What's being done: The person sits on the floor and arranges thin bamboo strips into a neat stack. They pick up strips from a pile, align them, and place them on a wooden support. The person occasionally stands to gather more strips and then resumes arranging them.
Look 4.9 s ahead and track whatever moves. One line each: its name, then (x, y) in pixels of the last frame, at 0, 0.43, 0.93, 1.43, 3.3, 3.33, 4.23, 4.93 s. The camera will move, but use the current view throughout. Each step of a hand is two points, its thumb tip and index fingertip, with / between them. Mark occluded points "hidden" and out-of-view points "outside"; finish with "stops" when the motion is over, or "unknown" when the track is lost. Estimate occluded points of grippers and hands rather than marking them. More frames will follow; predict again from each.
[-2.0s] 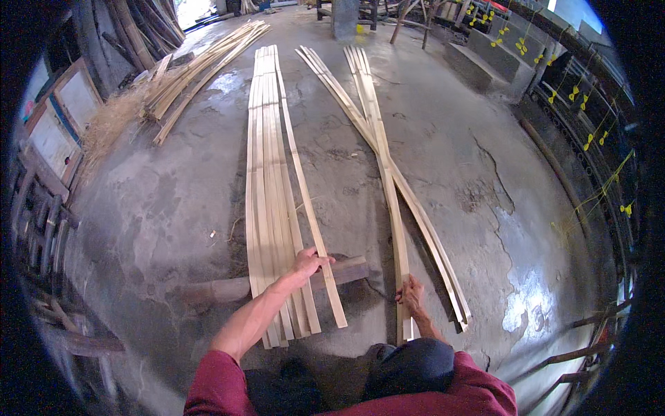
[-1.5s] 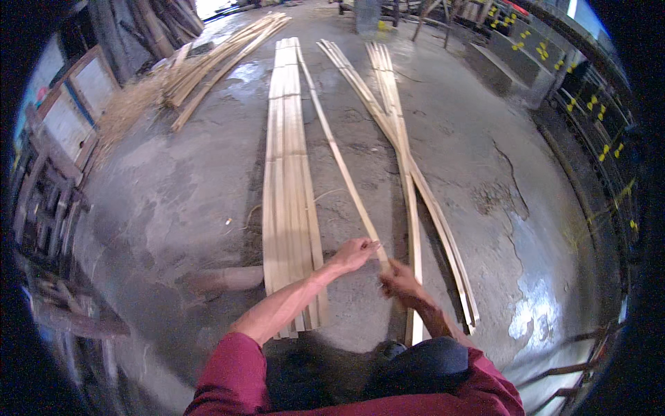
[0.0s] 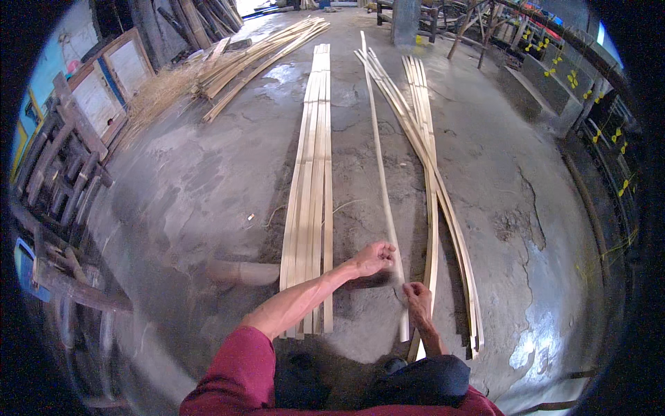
thin bamboo strip: (381, 175) (367, 182) (462, 182) (436, 205) hidden hidden hidden hidden
thin bamboo strip: hidden hidden hidden hidden (425, 188) (429, 201) hidden hidden
thin bamboo strip: hidden hidden hidden hidden (316, 181) (316, 181) (386, 176) (447, 189)
left hand: (393, 264)/(394, 253) (357, 271)/(356, 256) (343, 259)/(336, 238) (328, 263)/(327, 238) (349, 256)/(339, 230) (335, 256)/(324, 230) (396, 235)/(388, 217) (323, 240)/(304, 221)
right hand: (403, 286)/(405, 287) (357, 302)/(369, 293) (443, 271)/(439, 271) (436, 289)/(428, 294) (414, 291)/(411, 295) (420, 293)/(417, 296) (389, 290)/(385, 285) (485, 288)/(485, 289)

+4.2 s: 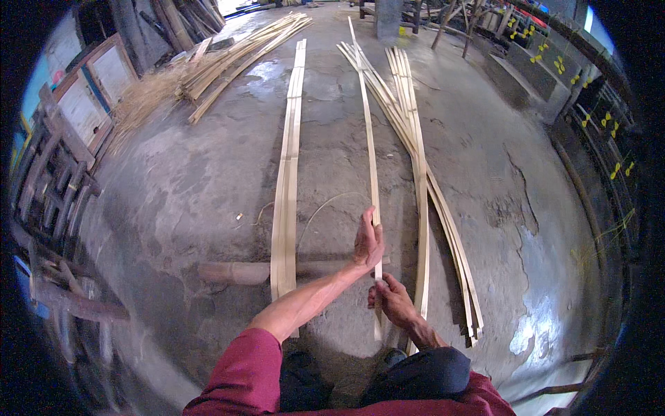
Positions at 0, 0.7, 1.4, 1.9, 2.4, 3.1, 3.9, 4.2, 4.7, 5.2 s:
thin bamboo strip: (372, 166) (435, 177) hidden hidden hidden hidden hidden hidden hidden hidden
thin bamboo strip: (294, 172) (302, 178) (411, 172) (419, 185) hidden hidden hidden hidden hidden hidden
thin bamboo strip: hidden (288, 175) (288, 175) (300, 178) (407, 159) (447, 185) hidden hidden hidden hidden
thin bamboo strip: hidden (281, 175) (281, 175) (294, 178) (304, 175) (363, 161) (444, 175) (422, 169) hidden hidden
left hand: (385, 226)/(376, 208) (312, 234)/(292, 216) (332, 231)/(318, 208) (301, 240)/(300, 240) (308, 228)/(312, 233) (365, 182)/(372, 190) (394, 238)/(386, 250) (320, 368)/(321, 348) outside (220, 415)/(223, 405)
right hand: (381, 281)/(377, 277) (480, 275)/(480, 276) (411, 284)/(407, 288) (409, 309)/(417, 300) (431, 252)/(430, 257) (472, 287)/(474, 290) (436, 265)/(430, 272) (424, 302)/(424, 306) (432, 362)/(435, 364) (462, 328)/(457, 338)

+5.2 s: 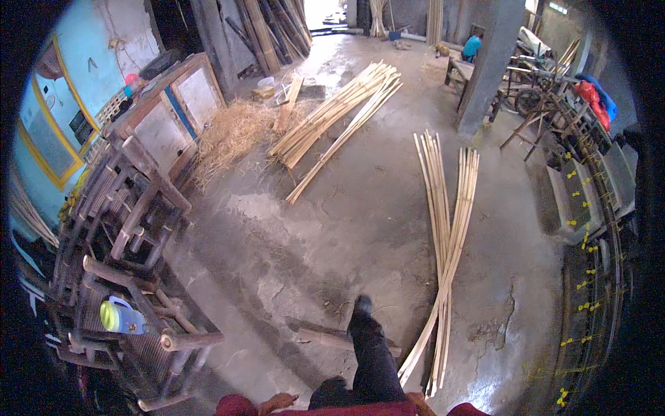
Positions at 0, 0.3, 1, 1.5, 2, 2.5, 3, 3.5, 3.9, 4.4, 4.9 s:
bundle of bamboo strips: (324, 106) (324, 106) (324, 106) (324, 106) (308, 131) (303, 81) (322, 90) (368, 132) (324, 139) (329, 173) (328, 174)
bamboo fibre tie: hidden hidden hidden hidden hidden hidden hidden hidden (315, 200) (333, 197) (352, 195)
left hand: (298, 406)/(297, 400) (312, 346)/(308, 350) (276, 190)/(272, 191) (281, 147)/(278, 148) (279, 166)/(275, 165) (260, 112)/(260, 119) (292, 95)/(294, 108) (297, 134)/(296, 145) (330, 142)/(331, 151) (339, 186)/(338, 196) (323, 146)/(334, 158)
right hand: (416, 392)/(414, 395) (413, 343)/(413, 350) (343, 182)/(348, 182) (321, 150)/(327, 146) (306, 145)/(314, 140) (307, 119)/(316, 127) (312, 89)/(310, 95) (367, 145)/(370, 151) (303, 256)/(317, 268) (327, 201)/(328, 214) (333, 226)/(337, 242)

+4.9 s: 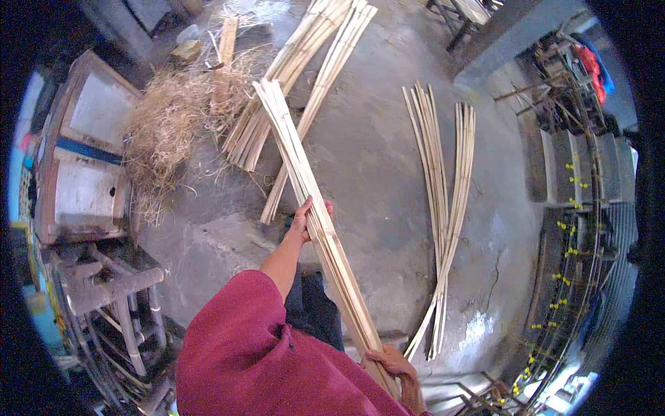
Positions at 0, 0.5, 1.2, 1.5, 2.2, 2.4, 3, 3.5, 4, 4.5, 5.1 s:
bundle of bamboo strips: (324, 234) (331, 224) (292, 165) (315, 178) (366, 257) (373, 257) (401, 241) (356, 194) (336, 171) (342, 196) (363, 203)
bamboo fibre tie: (387, 330) (414, 334) (377, 276) (401, 302) (434, 359) (440, 360) (478, 339) (437, 325) (408, 335) (385, 332) (388, 346)
left hand: (310, 197)/(327, 204) (301, 92)/(321, 92) (300, 72)/(311, 68) outside (353, 166)/(345, 155) (329, 188)/(339, 155) (270, 368)/(303, 309) (290, 26)/(293, 45) (352, 79)/(349, 97) (370, 73)/(370, 88) (419, 111)/(412, 116)
right hand: (368, 353)/(370, 355) (360, 276)/(375, 268) (320, 229)/(344, 214) (358, 249)/(372, 243) (428, 352)/(433, 356) (433, 357)/(439, 364) (470, 345)/(472, 348) (431, 330)/(426, 330) (424, 348)/(421, 345) (377, 331)/(377, 324) (361, 352)/(365, 349)

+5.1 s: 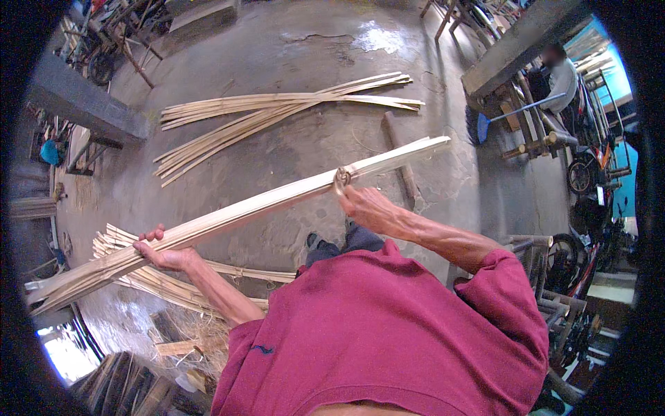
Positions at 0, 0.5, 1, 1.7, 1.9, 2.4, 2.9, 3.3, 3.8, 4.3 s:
bundle of bamboo strips: (249, 210) (239, 211) (242, 212) (266, 192) (263, 175) (307, 167) (304, 205) (300, 170) (326, 147) (371, 141)
bamboo fibre tie: (342, 179) (331, 174) (342, 163) (365, 227) hidden hidden hidden hidden hidden hidden
left hand: (135, 242)/(142, 238) (124, 247)/(134, 243) (132, 253)/(142, 252) (147, 249)/(154, 252) (144, 248)/(153, 249) (146, 243)/(156, 237) (214, 197)/(224, 195) (392, 178)/(402, 169) (406, 132)/(406, 133) (460, 129)/(458, 125)
right hand: (352, 204)/(348, 200) (348, 203)/(345, 198) (369, 190)/(370, 191) (379, 211)/(375, 203) (436, 299)/(436, 296) (430, 159)/(425, 110) (460, 201)/(459, 195) (350, 178)/(361, 176) (380, 139)/(374, 137) (414, 147)/(414, 146)

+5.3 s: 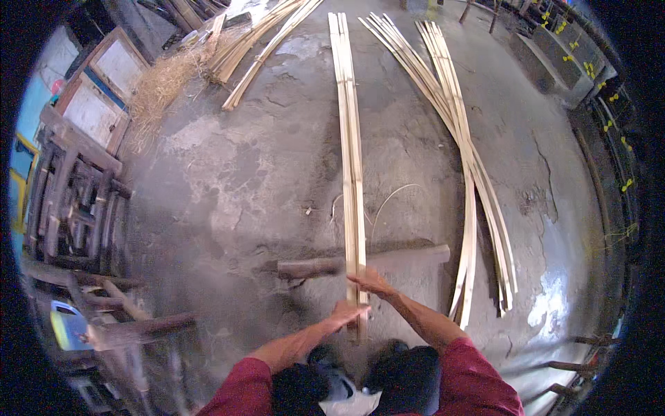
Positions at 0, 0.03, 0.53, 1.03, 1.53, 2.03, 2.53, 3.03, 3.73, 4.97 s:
bundle of bamboo strips: (352, 166) (353, 166) (358, 176) (357, 182) (355, 185) (357, 199) (354, 197) (369, 193) stops
short thick bamboo log: (362, 262) (362, 262) (362, 262) (362, 262) (365, 246) stops
left hand: (365, 311)/(356, 305) (372, 311)/(363, 305) (379, 281)/(372, 279) (352, 269)/(353, 273) (362, 277)/(359, 271) (335, 271)/(339, 274) (337, 275)/(334, 278) (334, 275)/(335, 273) (351, 283)/(346, 279) (336, 275)/(330, 261)
right hand: (348, 274)/(353, 273) (349, 275)/(353, 269) (360, 243)/(368, 255) (392, 236)/(400, 228) (405, 251)/(397, 233) (360, 261)/(362, 250) (371, 254)/(383, 240) (355, 252)/(355, 242) (357, 264)/(364, 250) (348, 260)/(353, 249)

